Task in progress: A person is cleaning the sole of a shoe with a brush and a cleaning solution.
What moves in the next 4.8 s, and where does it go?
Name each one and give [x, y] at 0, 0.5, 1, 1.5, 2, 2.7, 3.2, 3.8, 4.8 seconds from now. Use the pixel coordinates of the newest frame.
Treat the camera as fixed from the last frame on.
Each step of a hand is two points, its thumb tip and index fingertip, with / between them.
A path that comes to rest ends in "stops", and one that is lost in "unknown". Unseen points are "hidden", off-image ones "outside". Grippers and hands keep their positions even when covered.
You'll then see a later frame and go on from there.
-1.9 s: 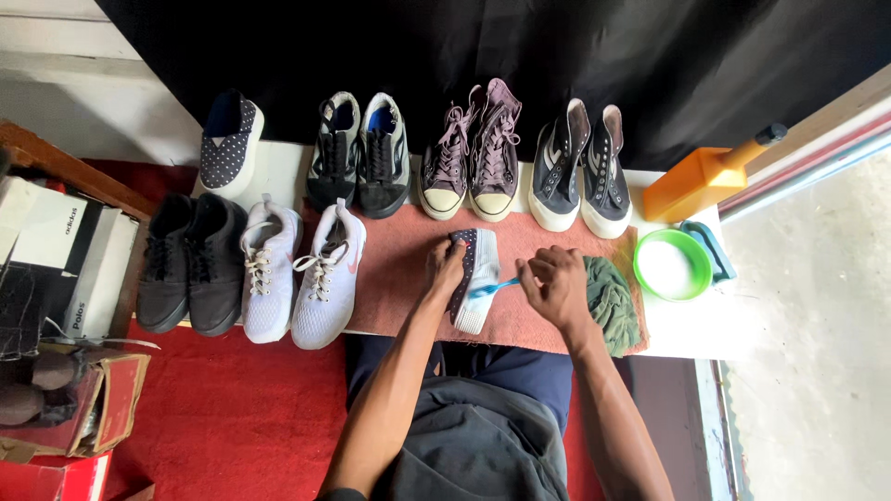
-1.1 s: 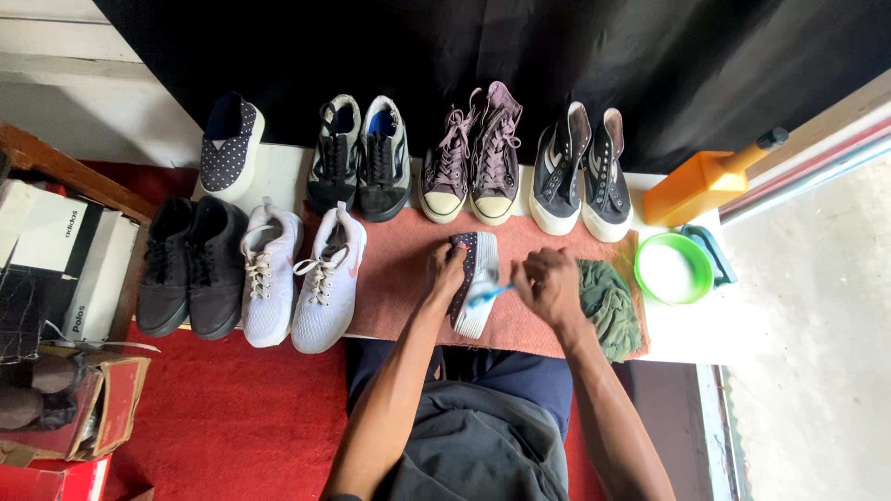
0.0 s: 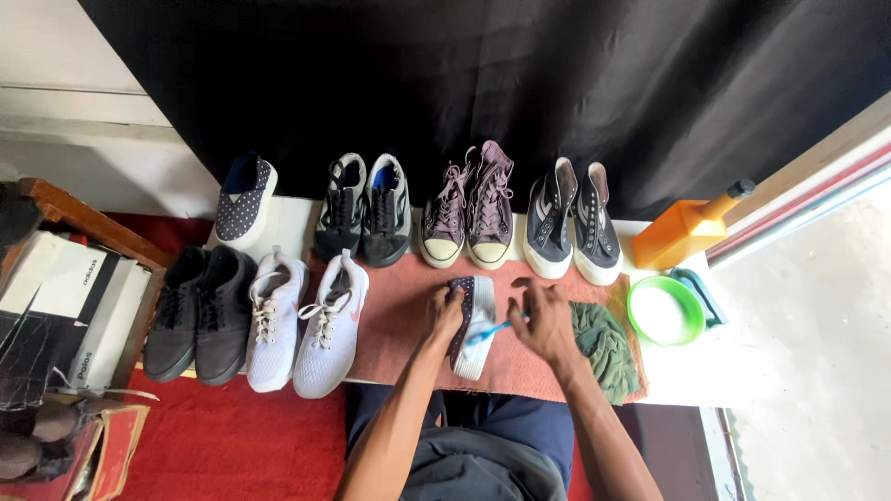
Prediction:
blue toothbrush: [490, 331] [496, 326] [493, 347] [490, 352] [495, 342] [495, 336] [501, 326] [498, 327] [493, 345]
right hand: [511, 304]/[512, 287] [517, 298]/[517, 282] [510, 316]/[509, 296] [506, 320]/[508, 300] [513, 312]/[513, 293] [515, 307]/[514, 287] [517, 303]/[517, 286] [513, 307]/[511, 293] [505, 316]/[503, 302]

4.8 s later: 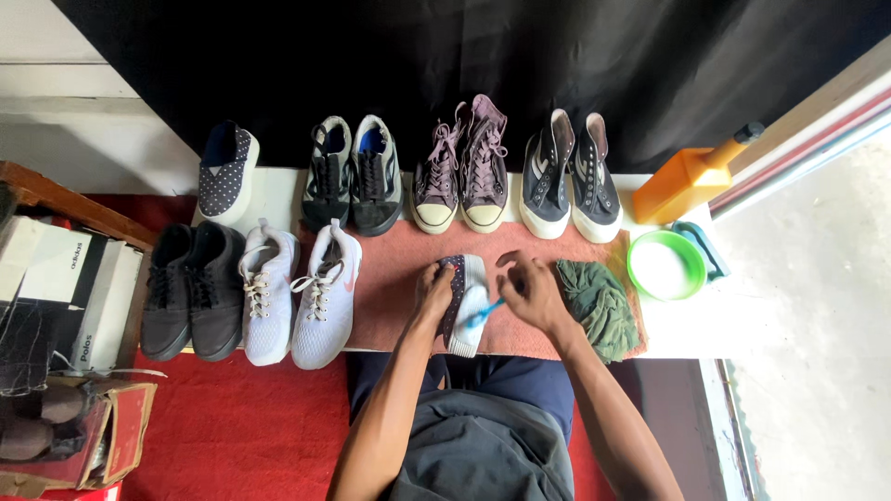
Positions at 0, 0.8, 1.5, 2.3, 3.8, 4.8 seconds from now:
blue toothbrush: [487, 310] [492, 289] [494, 295] [489, 291] [494, 289] [477, 315]
right hand: [498, 281]/[495, 267] [512, 271]/[514, 259] [514, 274]/[514, 262] [509, 270]/[510, 260] [518, 296]/[521, 313] [503, 308]/[512, 317]

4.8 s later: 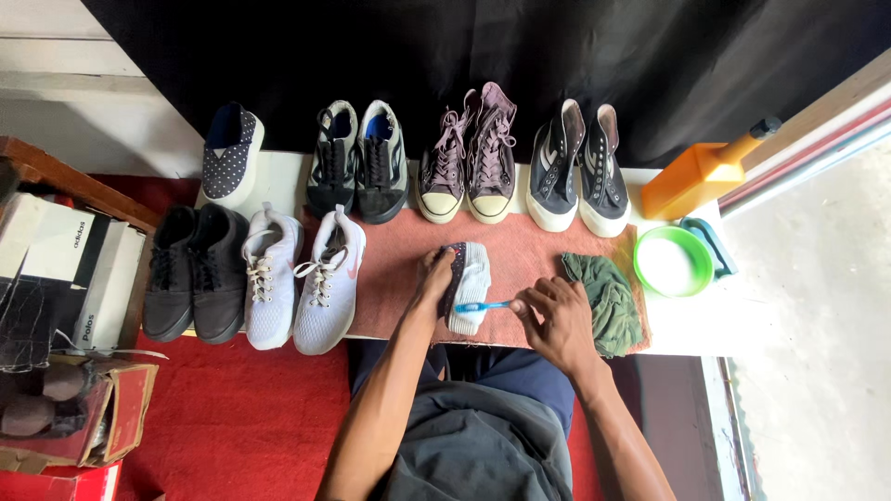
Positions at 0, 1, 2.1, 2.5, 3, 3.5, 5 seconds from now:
blue toothbrush: [486, 306] [499, 283] [489, 290] [498, 281] [490, 294] [479, 309] [491, 313]
right hand: [512, 300]/[521, 309] [526, 278]/[533, 284] [514, 270]/[529, 283] [524, 260]/[541, 273] [514, 273]/[531, 283] [502, 274]/[522, 288] [499, 333]/[495, 358]

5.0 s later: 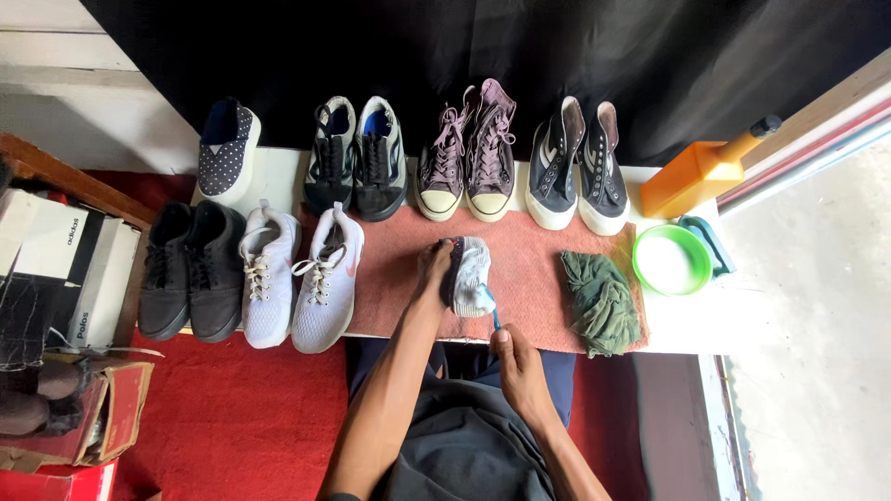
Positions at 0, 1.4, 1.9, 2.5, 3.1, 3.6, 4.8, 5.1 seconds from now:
blue toothbrush: [494, 312] [496, 279] [496, 281] [497, 295] [498, 286] [501, 286] [500, 311] [495, 309]
right hand: [502, 332]/[498, 356] [513, 290]/[504, 302] [504, 301]/[488, 313] [517, 316]/[502, 324] [524, 294]/[533, 299] [527, 291]/[535, 297] [525, 311]/[531, 317] [513, 312]/[526, 314]

